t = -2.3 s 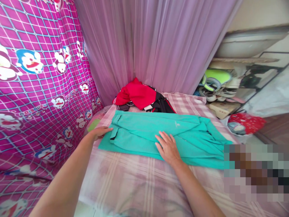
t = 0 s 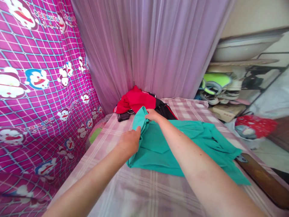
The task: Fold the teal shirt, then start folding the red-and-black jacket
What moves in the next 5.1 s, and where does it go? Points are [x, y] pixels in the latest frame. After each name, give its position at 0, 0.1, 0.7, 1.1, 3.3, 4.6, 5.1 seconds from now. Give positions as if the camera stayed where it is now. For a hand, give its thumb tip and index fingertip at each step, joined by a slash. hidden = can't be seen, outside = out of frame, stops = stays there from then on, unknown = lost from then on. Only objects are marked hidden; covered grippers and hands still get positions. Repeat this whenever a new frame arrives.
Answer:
teal shirt: [174, 148] [176, 148] [180, 148] [180, 148] [158, 139] [164, 152] [166, 152]
left hand: [137, 142]/[140, 129] [145, 144]/[148, 131] [173, 154]/[171, 145] [170, 150]/[166, 137] [131, 135]/[130, 136] [143, 139]/[139, 137] [163, 149]/[160, 138]

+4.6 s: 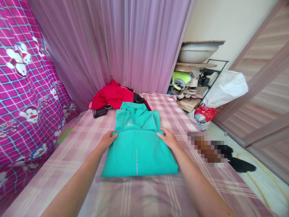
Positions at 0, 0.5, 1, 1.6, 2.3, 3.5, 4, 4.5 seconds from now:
teal shirt: [139, 141] [139, 140] [139, 140] [139, 140] [139, 140] [141, 139] [142, 133] [139, 131]
left hand: [119, 132]/[117, 131] [138, 139]/[136, 130] [126, 137]/[128, 133] [105, 153]/[114, 146] [101, 182]/[114, 156] [100, 134]/[98, 146] [119, 123]/[116, 119] [121, 122]/[113, 117]
right hand: [157, 132]/[158, 129] [146, 135]/[146, 128] [156, 139]/[153, 136] [178, 156]/[165, 147] [179, 170]/[165, 150] [177, 135]/[181, 148] [165, 125]/[166, 118] [159, 121]/[162, 117]

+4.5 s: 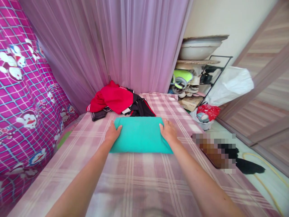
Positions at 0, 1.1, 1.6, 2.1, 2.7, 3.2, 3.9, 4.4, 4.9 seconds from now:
teal shirt: [140, 135] [140, 138] [139, 136] [138, 141] stops
left hand: [120, 125]/[112, 120] [126, 126]/[123, 120] [119, 128]/[114, 125] [123, 127]/[119, 119] [133, 130]/[131, 123] [134, 130]/[131, 124] [126, 130]/[122, 123] unknown
right hand: [161, 124]/[163, 119] [150, 126]/[153, 121] [161, 129]/[166, 125] [154, 127]/[156, 119] [145, 126]/[147, 121] [146, 127]/[148, 120] [147, 131]/[148, 125] [134, 137]/[133, 128] [153, 124]/[155, 115]

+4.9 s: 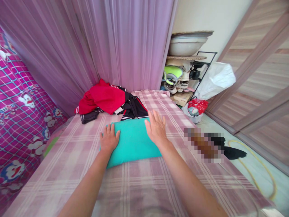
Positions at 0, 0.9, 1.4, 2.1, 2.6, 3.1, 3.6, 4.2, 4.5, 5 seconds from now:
teal shirt: [133, 141] [133, 141] [133, 141] [133, 141] [133, 141] [133, 141] [131, 142] [132, 142] [135, 130] [152, 93]
left hand: [118, 131]/[112, 124] [137, 124]/[133, 117] [119, 131]/[116, 124] [126, 132]/[123, 125] [123, 143]/[122, 134] [131, 142]/[130, 134] [109, 145]/[106, 137] [106, 141]/[103, 141] [116, 126]/[113, 124] [136, 94]/[133, 91]
right hand: [146, 122]/[148, 113] [143, 127]/[144, 121] [143, 126]/[144, 121] [130, 133]/[130, 127] [156, 137]/[153, 130] [138, 141]/[137, 132] [155, 138]/[152, 133] [157, 135]/[158, 135] [160, 121]/[160, 120] [171, 89]/[174, 87]

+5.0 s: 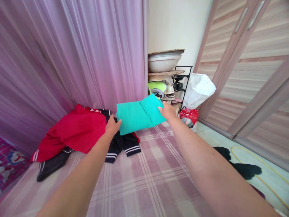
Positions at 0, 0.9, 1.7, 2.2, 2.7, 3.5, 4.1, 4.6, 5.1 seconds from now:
teal shirt: [140, 115] [142, 120] stops
red-and-black jacket: [92, 131] [88, 131] [86, 180] [74, 213] [128, 179] [134, 170] [104, 168] [111, 211] [112, 206]
left hand: [120, 120]/[116, 116] [92, 143]/[93, 142] outside outside outside/[66, 210] [79, 141]/[81, 141] unknown
right hand: [159, 108]/[163, 105] [146, 145]/[144, 143] [139, 215]/[133, 192] outside [193, 209]/[188, 205] [153, 128]/[155, 132] [158, 150]/[165, 149] [141, 140]/[143, 129] [161, 179]/[170, 187]

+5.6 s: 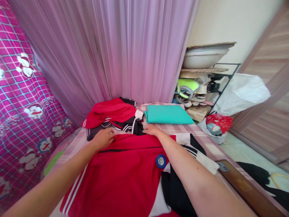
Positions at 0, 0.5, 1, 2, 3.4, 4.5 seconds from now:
red-and-black jacket: [135, 172] [133, 177] [133, 160] [128, 155] [128, 162] [130, 170]
left hand: [114, 137]/[114, 139] [95, 143]/[98, 141] [87, 117]/[86, 116] [107, 166]/[109, 157] [112, 213]/[114, 210] [68, 204]/[82, 202]
right hand: [143, 132]/[143, 132] [143, 132]/[144, 131] [196, 54]/[192, 54] [180, 134]/[179, 133] [212, 152]/[204, 142] outside

